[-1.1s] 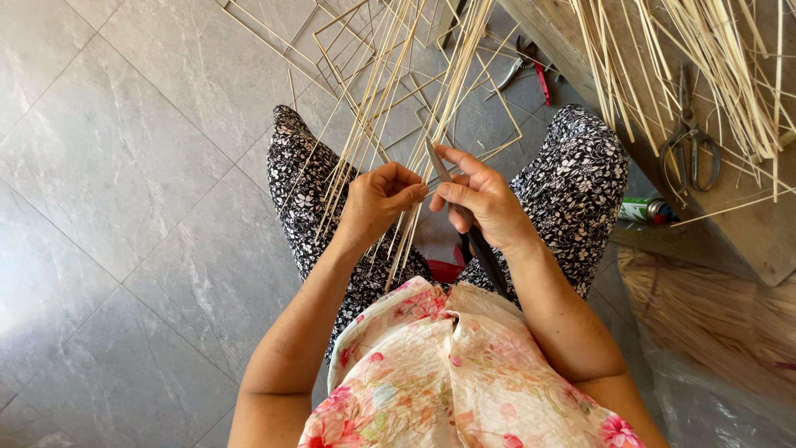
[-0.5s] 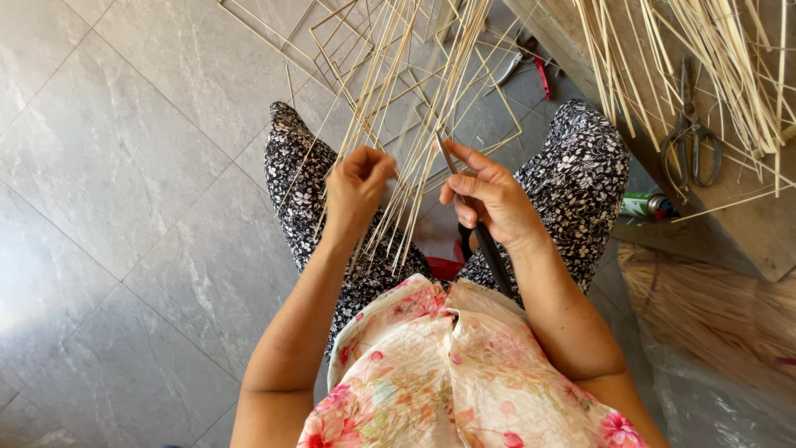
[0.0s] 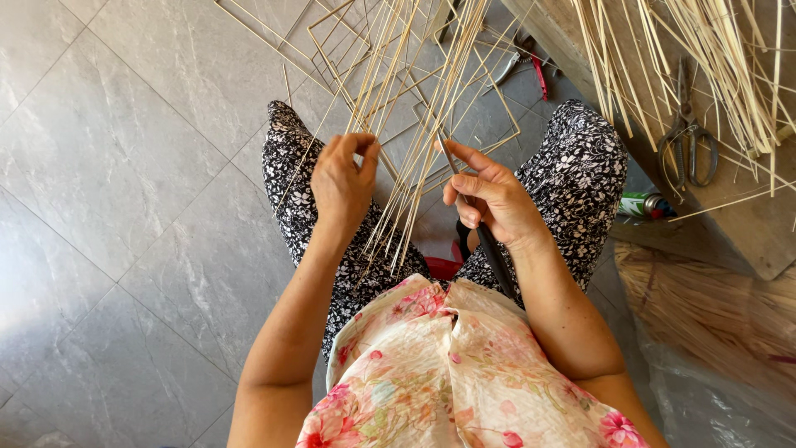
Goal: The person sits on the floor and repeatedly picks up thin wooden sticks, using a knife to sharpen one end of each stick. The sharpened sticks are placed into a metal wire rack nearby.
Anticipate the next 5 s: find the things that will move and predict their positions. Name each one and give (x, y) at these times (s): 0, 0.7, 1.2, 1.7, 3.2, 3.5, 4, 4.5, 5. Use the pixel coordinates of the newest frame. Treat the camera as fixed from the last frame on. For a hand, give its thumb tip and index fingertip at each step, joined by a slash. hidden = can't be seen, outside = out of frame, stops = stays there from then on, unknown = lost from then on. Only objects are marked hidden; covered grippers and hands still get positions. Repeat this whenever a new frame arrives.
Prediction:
black-handled knife: (478, 221) (538, 206) (561, 217) (559, 205) (514, 256) (596, 237) (666, 278) (680, 261) (692, 256)
thin bamboo stick: (379, 75) (494, 148) (450, 104) (449, 104) (448, 113) stops
thin split bamboo sliver: hidden hidden hidden hidden (509, 181) (651, 166) (781, 232) (765, 210) (759, 193)
left hand: (379, 148)/(374, 146) (393, 225)/(397, 226) (385, 223)/(392, 222) (386, 218)/(392, 217) (483, 147)/(490, 145) (507, 166)/(514, 151) (468, 184)/(475, 177) (455, 187)/(462, 179) (377, 163)/(377, 151)
right hand: (459, 177)/(443, 145) (533, 150)/(521, 111) (561, 164)/(557, 115) (544, 173)/(558, 123) (484, 208)/(477, 209) (603, 198)/(594, 204) (712, 242)/(706, 245) (725, 220)/(716, 223) (740, 210)/(717, 215)

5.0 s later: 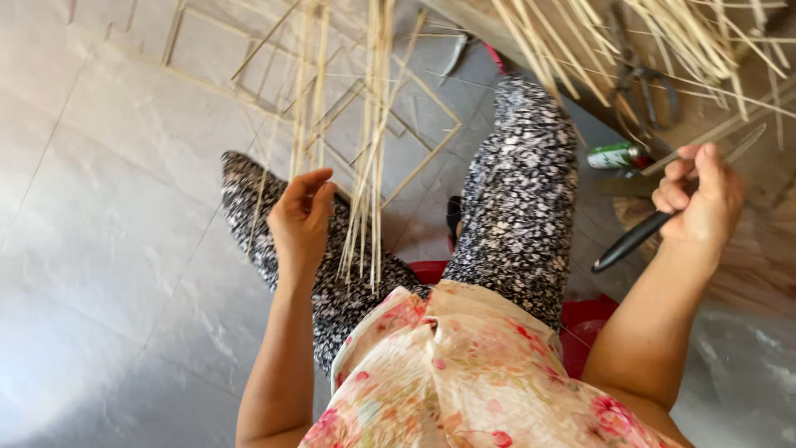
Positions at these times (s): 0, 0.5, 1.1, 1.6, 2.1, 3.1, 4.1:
black-handled knife: (674, 207) (466, 239) (454, 245) (442, 221) (439, 232) (518, 169) (453, 252)
thin split bamboo sliver: (721, 129) (680, 158) stops
thin bamboo stick: hidden hidden (324, 78) (394, 93) (464, 104) (460, 170) (216, 147)
left hand: (329, 185)/(328, 174) (336, 165)/(325, 162) (337, 149)/(330, 156) (366, 195)/(368, 193) (388, 227)/(384, 226) (366, 269)/(362, 264) (306, 170)/(304, 167)
right hand: (712, 149)/(690, 159) (468, 180)/(433, 195) (441, 203)/(418, 208) (419, 203)/(405, 176) (412, 217)/(401, 195) (503, 137)/(498, 125) (440, 232)/(414, 207)

